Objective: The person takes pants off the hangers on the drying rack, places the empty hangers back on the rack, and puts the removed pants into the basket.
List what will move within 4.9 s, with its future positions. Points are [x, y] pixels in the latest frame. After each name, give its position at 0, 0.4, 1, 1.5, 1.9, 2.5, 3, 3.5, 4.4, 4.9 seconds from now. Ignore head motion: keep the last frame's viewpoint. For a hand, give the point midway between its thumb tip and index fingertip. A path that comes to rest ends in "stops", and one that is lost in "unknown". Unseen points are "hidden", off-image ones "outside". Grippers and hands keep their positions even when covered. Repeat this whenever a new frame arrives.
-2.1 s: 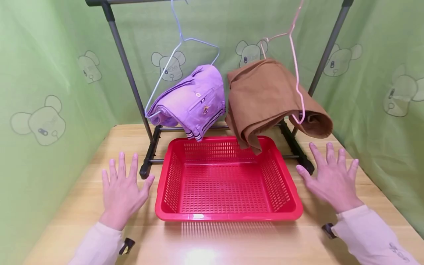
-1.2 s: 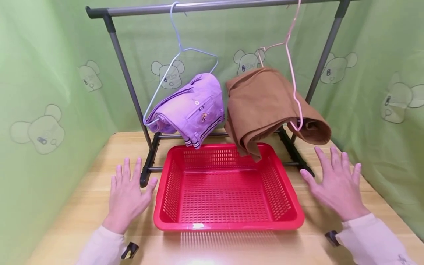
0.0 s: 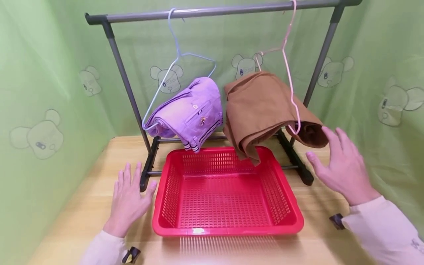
left hand: [159, 169] [161, 172] [164, 173] [165, 174] [166, 174] [166, 174] [167, 174] [169, 176] [175, 177] [177, 177]
right hand: [326, 136] [330, 126] [327, 117] [322, 112] [319, 105] [314, 100] [307, 94] [303, 89] [300, 89] [295, 90]

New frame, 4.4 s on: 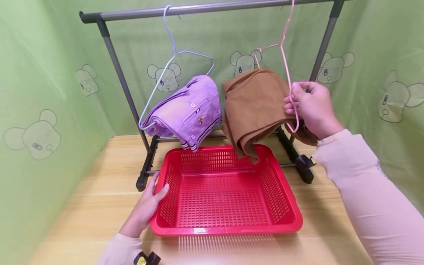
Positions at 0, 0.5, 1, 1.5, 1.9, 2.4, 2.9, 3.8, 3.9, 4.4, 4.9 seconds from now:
pink wire hanger: [281, 46] [281, 45] [281, 45] [281, 46] [282, 45] [282, 45] [281, 46] [282, 44] [283, 43] [284, 40] [284, 37]
right hand: [299, 86] [294, 87] [290, 88] [292, 88] [294, 85] [293, 85] [294, 85] [294, 83] [294, 83] [296, 82] [298, 79]

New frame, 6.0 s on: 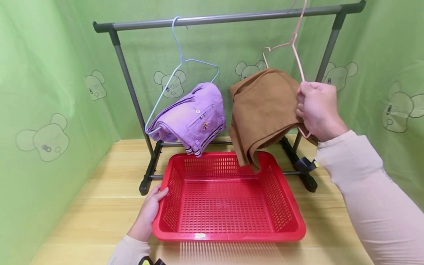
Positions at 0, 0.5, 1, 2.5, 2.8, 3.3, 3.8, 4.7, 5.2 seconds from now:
pink wire hanger: [293, 44] [294, 45] [295, 46] [295, 58] [294, 60] [295, 63] [294, 67] [292, 73] [292, 76]
folded brown pants: [268, 111] [269, 112] [270, 114] [269, 122] [268, 124] [268, 127] [269, 129] [268, 134] [268, 137]
right hand: [306, 87] [307, 88] [308, 90] [309, 102] [309, 105] [310, 108] [310, 111] [307, 117] [308, 120]

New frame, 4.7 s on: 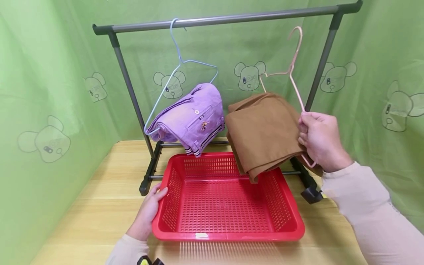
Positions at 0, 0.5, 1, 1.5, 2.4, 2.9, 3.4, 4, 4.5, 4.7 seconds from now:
pink wire hanger: [290, 74] [290, 77] [289, 79] [290, 78] [290, 77] [289, 78] [289, 78] [287, 81] stops
folded brown pants: [266, 134] [266, 137] [266, 139] [266, 139] [267, 139] [266, 141] [266, 141] [265, 143] stops
left hand: [178, 184] [177, 183] [171, 177] [165, 171] [171, 163] [182, 159] [197, 156] [218, 155] [223, 154] [225, 154]
right hand: [305, 117] [306, 120] [307, 121] [308, 121] [310, 122] [309, 123] [309, 124] [308, 126] stops

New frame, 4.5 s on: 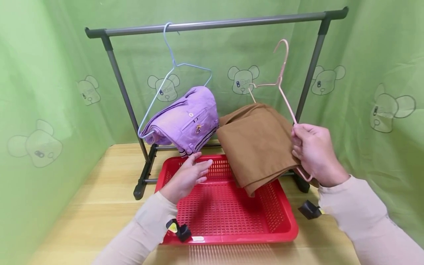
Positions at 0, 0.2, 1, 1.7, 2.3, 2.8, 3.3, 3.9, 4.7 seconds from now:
left hand: [217, 157] [219, 156] [227, 153] [234, 153] [244, 152] [253, 155] stops

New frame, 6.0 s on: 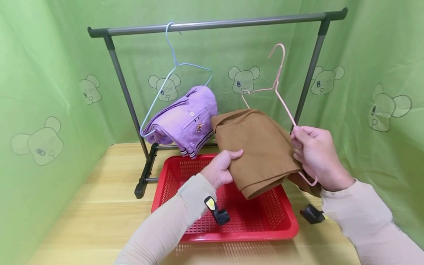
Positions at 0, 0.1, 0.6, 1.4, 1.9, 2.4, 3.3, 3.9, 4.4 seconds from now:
pink wire hanger: [275, 89] [275, 90] [275, 91] [275, 94] [274, 96] [275, 97] [277, 100] [279, 102] [280, 103]
left hand: [255, 152] [256, 152] [255, 149] [255, 146] [256, 145] [255, 144] [253, 142] [250, 140] [248, 138]

